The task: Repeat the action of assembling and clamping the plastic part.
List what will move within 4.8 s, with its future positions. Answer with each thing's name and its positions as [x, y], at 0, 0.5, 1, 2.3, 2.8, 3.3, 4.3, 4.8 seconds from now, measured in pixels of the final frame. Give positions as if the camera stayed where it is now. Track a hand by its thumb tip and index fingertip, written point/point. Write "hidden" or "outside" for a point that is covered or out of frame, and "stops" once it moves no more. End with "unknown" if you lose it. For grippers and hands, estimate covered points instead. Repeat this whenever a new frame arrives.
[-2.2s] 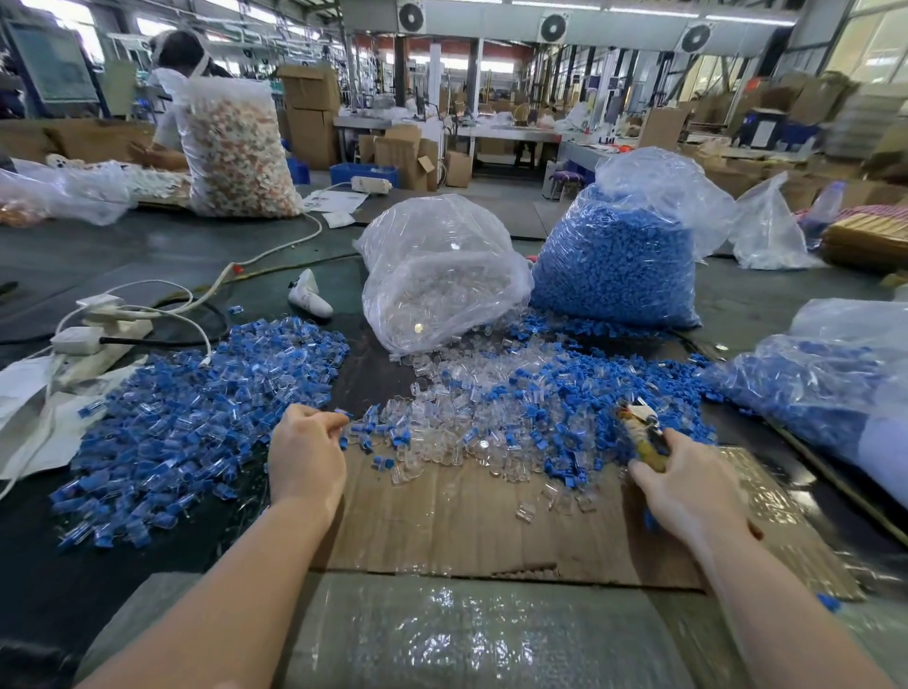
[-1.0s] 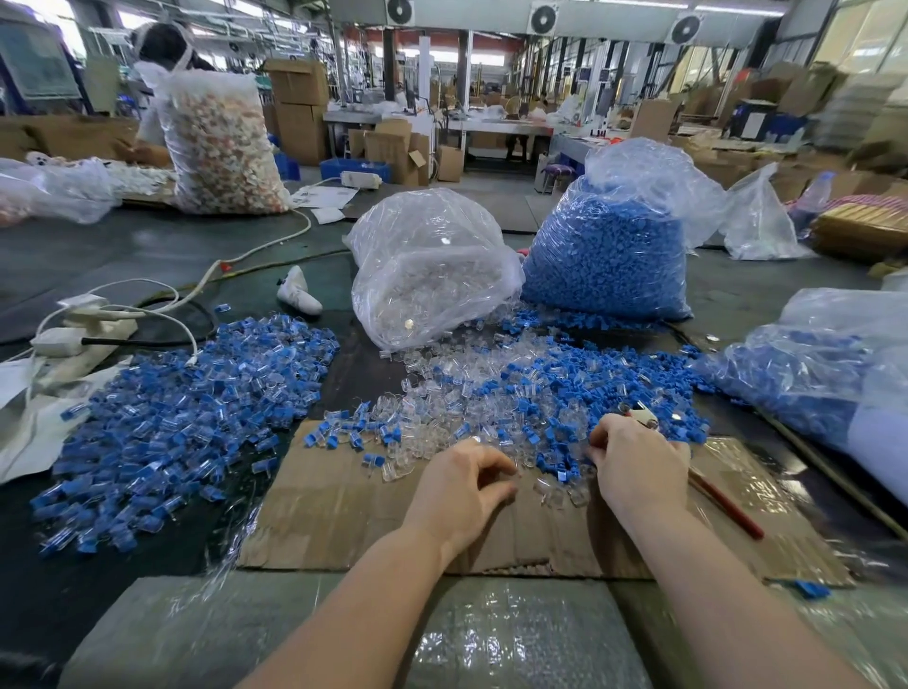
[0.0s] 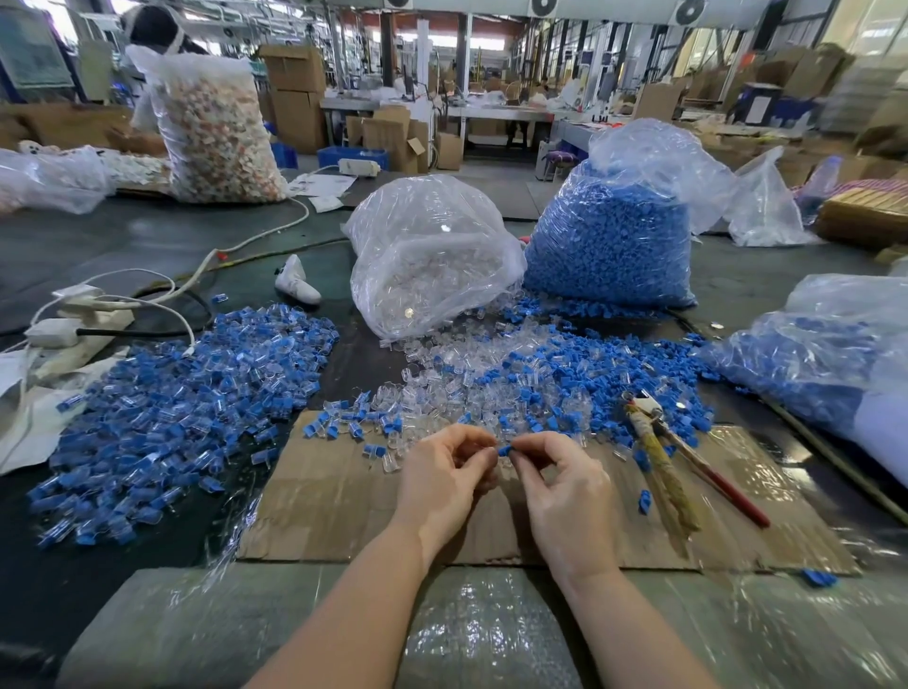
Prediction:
pliers with red and taped handles: [675, 457] [675, 457] [675, 457] [675, 457] [658, 431] [526, 440] [506, 446] [639, 424]
small blue and clear plastic part: [502, 450] [502, 452] [500, 452] [494, 444] [490, 435] [471, 413] [464, 410] hidden
left hand: [492, 453]/[500, 445] [492, 453]/[503, 445] [491, 452]/[500, 445] [489, 449]/[493, 442] [484, 438]/[486, 433] [464, 406]/[464, 409] [455, 406]/[457, 406] [335, 412]/[335, 403]
right hand: [512, 456]/[506, 448] [498, 462]/[499, 449] [499, 466]/[504, 467] [604, 410]/[633, 393] [651, 450]/[676, 447] [535, 462]/[536, 470] [505, 477]/[512, 488] [613, 430]/[646, 436]

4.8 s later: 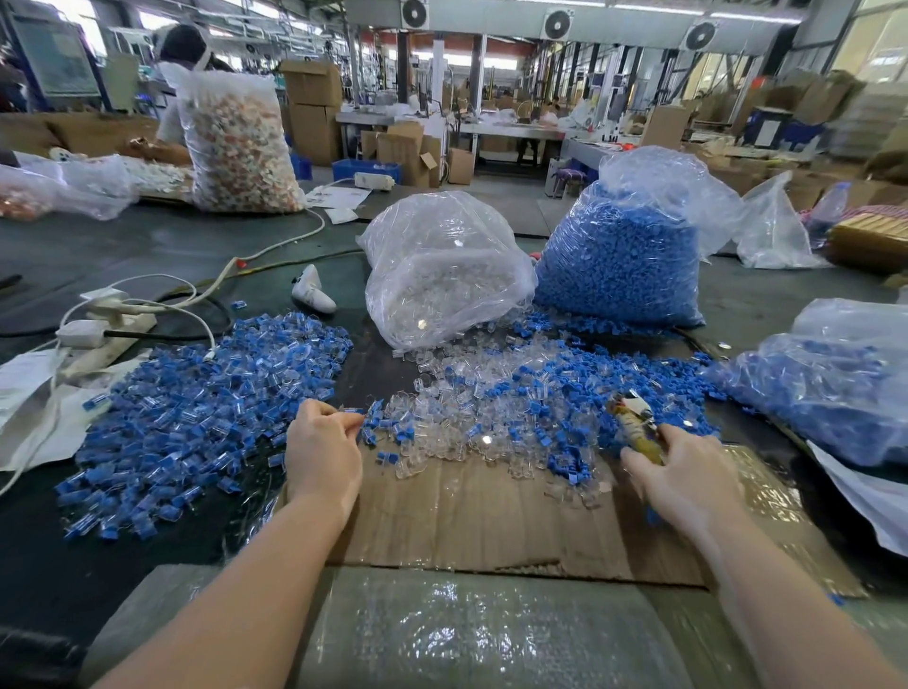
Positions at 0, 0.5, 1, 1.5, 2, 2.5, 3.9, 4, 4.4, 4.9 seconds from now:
pliers with red and taped handles: [645, 439] [654, 438] [680, 474] stops
left hand: [349, 419]/[349, 409] [462, 428]/[467, 404] [481, 443]/[481, 421] [503, 451]/[495, 434] [500, 459]/[500, 446] [496, 458]/[494, 446] [493, 462]/[504, 451] stops
right hand: [619, 445]/[651, 452] [626, 438]/[660, 417] [572, 436]/[569, 436] [585, 440]/[576, 429] [564, 417]/[557, 417] [565, 427]/[560, 434] [513, 465]/[520, 480] [509, 471]/[518, 484] [498, 478]/[506, 457] [492, 479]/[499, 457]

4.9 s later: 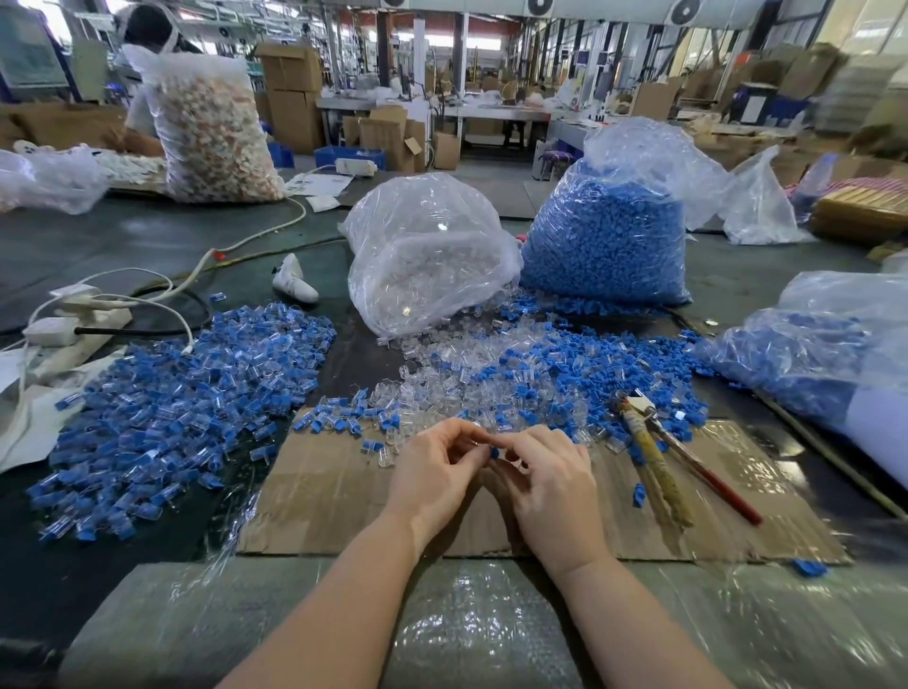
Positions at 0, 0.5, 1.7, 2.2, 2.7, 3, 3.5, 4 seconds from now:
pliers with red and taped handles: [668, 455] [645, 420] [511, 440] [510, 438] [528, 428] [604, 415] [647, 424] [673, 457]
small blue and clear plastic part: [494, 452] [489, 444] [465, 411] [466, 411] [448, 403] hidden hidden hidden
left hand: [487, 447]/[496, 440] [482, 444]/[488, 436] [457, 409]/[461, 405] [456, 406]/[459, 403] [441, 396]/[445, 393] [356, 398]/[366, 390] [415, 403]/[423, 389] [464, 429]/[458, 398]
right hand: [480, 465]/[487, 443] [634, 437]/[674, 409] [515, 460]/[516, 475] [511, 462]/[522, 474] [519, 461]/[511, 456] [586, 432]/[604, 423] [624, 425]/[655, 424] [534, 406]/[526, 393]

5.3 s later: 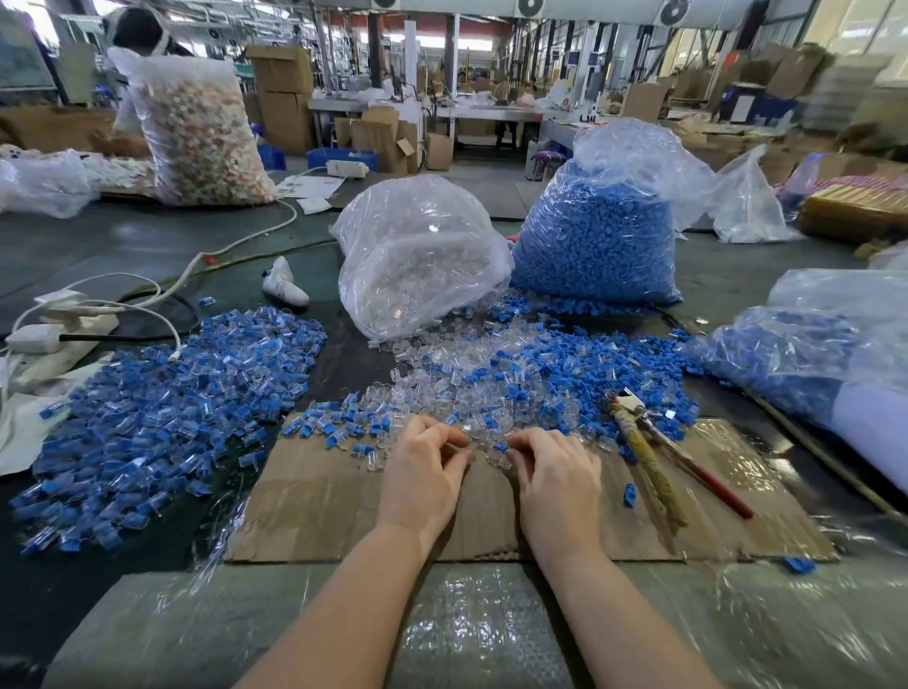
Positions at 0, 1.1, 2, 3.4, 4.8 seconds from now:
pliers with red and taped handles: [661, 455] [661, 455] [661, 455] [636, 427] [512, 438]
small blue and clear plastic part: [501, 448] [498, 446] [486, 452] [481, 436] [467, 408]
left hand: [471, 444]/[469, 435] [475, 449]/[482, 446] [479, 452]/[490, 439] [479, 433]/[483, 427] [459, 412]/[464, 403]
right hand: [511, 447]/[508, 447] [503, 457]/[508, 461] [495, 455]/[492, 453] [620, 450]/[657, 429] [515, 466]/[519, 476]

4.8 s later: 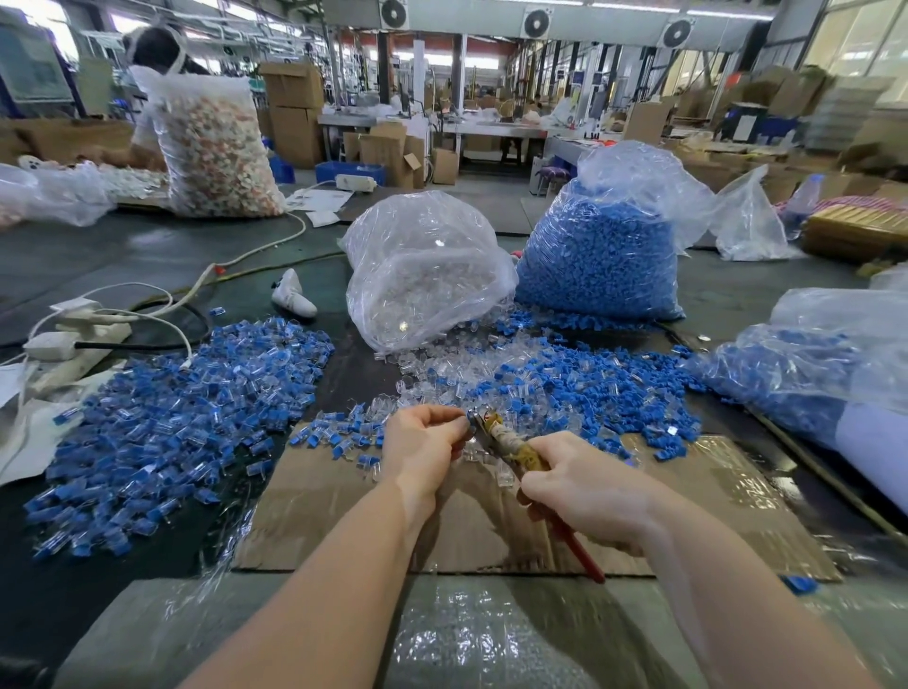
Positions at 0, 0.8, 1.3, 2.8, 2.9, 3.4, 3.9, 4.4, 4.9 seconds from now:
pliers with red and taped handles: [516, 452] [608, 425] [630, 442] [655, 466] stops
left hand: [463, 425]/[469, 416] [331, 414]/[346, 406] [471, 435]/[477, 420] [493, 460]/[491, 444] [491, 454]/[489, 439] [471, 450]/[488, 446] [481, 454]/[490, 444] stops
right hand: [518, 479]/[523, 489] [598, 452]/[613, 445] [607, 452]/[646, 450] [554, 446]/[535, 438] [550, 442]/[536, 433] [507, 455]/[497, 454] [504, 450]/[506, 456] [500, 456]/[505, 467] [489, 463]/[489, 442]

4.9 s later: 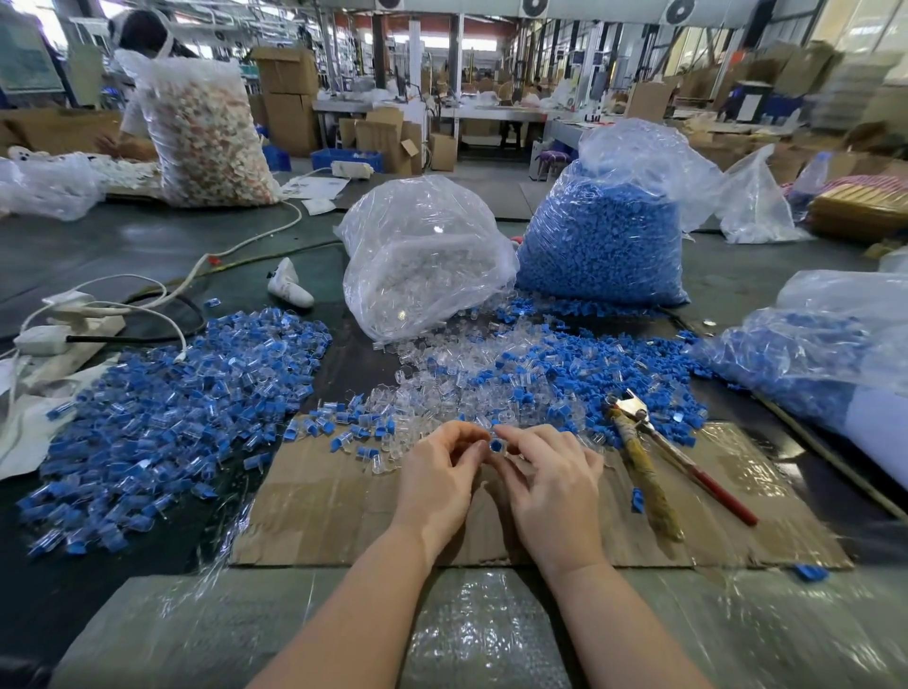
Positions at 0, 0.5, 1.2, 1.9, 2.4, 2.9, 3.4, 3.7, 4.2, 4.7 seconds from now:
pliers with red and taped handles: [663, 459] [663, 459] [638, 427] [509, 438] [503, 439] [507, 445] [599, 417] [641, 430] [700, 474] [700, 474]
small blue and clear plastic part: [495, 445] [495, 445] [490, 440] [464, 407] [463, 409] [466, 414] hidden hidden hidden hidden
left hand: [486, 442]/[495, 434] [489, 443]/[493, 436] [484, 438]/[488, 432] [457, 405]/[462, 408] [453, 406]/[458, 409] [456, 409]/[461, 410] [335, 404]/[341, 398] [356, 406]/[360, 383] [531, 455]/[538, 438] [535, 460]/[536, 440]
right hand: [491, 454]/[491, 433] [497, 453]/[501, 428] [629, 448]/[660, 445] [522, 462]/[528, 474] [515, 459]/[524, 475] [505, 464]/[513, 485] [593, 439]/[610, 421] [624, 442]/[652, 438] [586, 429]/[593, 413] [586, 434]/[570, 443]

